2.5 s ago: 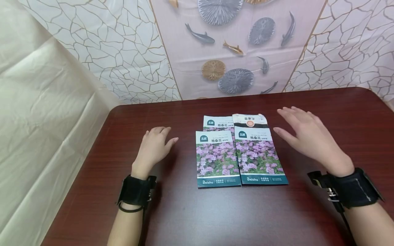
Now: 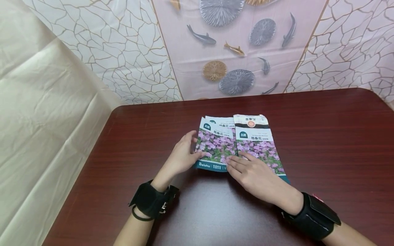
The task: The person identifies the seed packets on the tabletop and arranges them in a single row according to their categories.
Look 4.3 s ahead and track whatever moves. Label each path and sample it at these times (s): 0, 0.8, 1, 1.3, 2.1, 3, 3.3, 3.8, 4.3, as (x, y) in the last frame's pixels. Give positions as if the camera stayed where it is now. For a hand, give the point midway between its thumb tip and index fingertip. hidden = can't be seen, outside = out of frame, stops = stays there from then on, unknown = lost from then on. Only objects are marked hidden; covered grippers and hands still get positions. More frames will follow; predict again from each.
purple flower seed packet: (216, 146) (211, 136) (196, 131) (178, 125) (151, 138) (142, 145) (139, 147) (139, 148) (135, 146)
left hand: (205, 142) (194, 136) (182, 131) (163, 128) (140, 136) (131, 148) (129, 151) (141, 145) (151, 148)
right hand: (234, 170) (230, 167) (230, 169) (227, 168) (198, 178) (183, 178) (181, 178) (179, 179) (176, 187)

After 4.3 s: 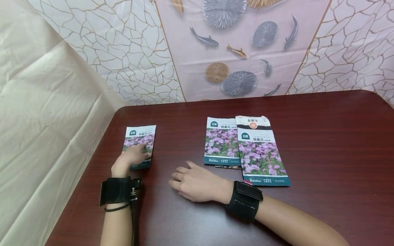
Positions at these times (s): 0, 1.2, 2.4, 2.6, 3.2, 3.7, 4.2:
left hand: (154, 148) (158, 140) (205, 147) (207, 149) (209, 151) (211, 150) (213, 148)
right hand: (179, 187) (208, 160) (236, 150) (237, 152) (239, 160) stops

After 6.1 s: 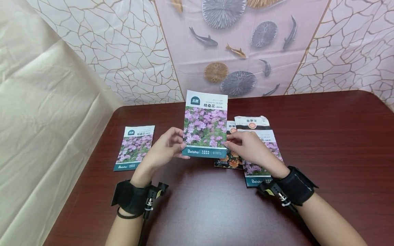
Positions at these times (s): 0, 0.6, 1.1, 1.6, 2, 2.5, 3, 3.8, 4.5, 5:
purple flower seed packet: (206, 124) (205, 123) (196, 120) (179, 126) (173, 134) (170, 143) (171, 146) (172, 146) (170, 146) (168, 146)
left hand: (190, 141) (189, 140) (180, 138) (166, 140) (160, 144) (158, 152) (159, 157) (177, 153) unknown
right hand: (228, 141) (229, 143) (223, 140) (216, 146) (204, 155) (191, 170) (189, 178) (190, 179) (190, 180) (199, 173)

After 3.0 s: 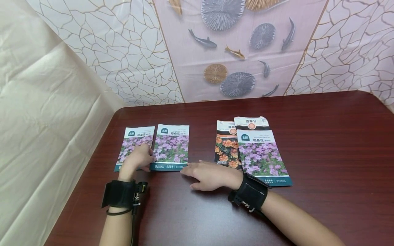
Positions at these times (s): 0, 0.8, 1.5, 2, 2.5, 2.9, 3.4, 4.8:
left hand: (159, 157) (177, 154) unknown
right hand: (189, 179) (190, 180) (190, 180) (198, 173) (218, 159) (233, 146) (265, 134) (276, 143)

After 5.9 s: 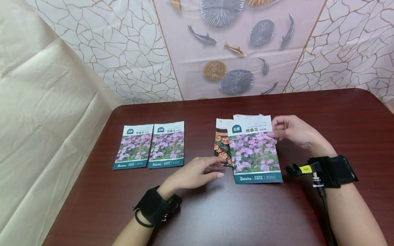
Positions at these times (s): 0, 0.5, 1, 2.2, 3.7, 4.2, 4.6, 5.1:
purple flower seed packet: (254, 148) (241, 145) (235, 141) (224, 137) (196, 135) (198, 139) (200, 141) (202, 140)
orange marigold seed packet: (251, 121) (251, 121) (251, 121) (251, 121) (251, 121) (251, 121) (251, 121) (256, 136)
left hand: (228, 166) (223, 159) (218, 154) (209, 151) (187, 144) (188, 144) (186, 144) (202, 158)
right hand: (272, 134) (263, 130) (259, 127) (249, 130) (213, 161) (216, 169) (219, 168) (221, 167)

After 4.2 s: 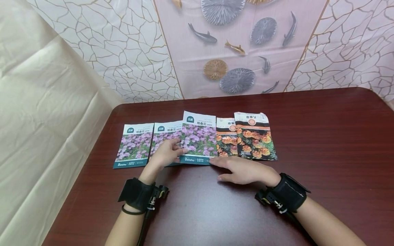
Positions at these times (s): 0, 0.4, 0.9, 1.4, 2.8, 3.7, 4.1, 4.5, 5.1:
orange marigold seed packet: (228, 139) (228, 139) (231, 139) (231, 139) (237, 138) stops
orange marigold seed packet: (255, 136) (255, 136) (258, 135) (258, 135) (262, 131) (262, 130) (262, 131) (263, 130) (264, 127)
left hand: (188, 144) (187, 143) (203, 157) unknown
right hand: (217, 169) (220, 167) (222, 167) (222, 166) (236, 155) (240, 150) (237, 154) (240, 155) (244, 152)

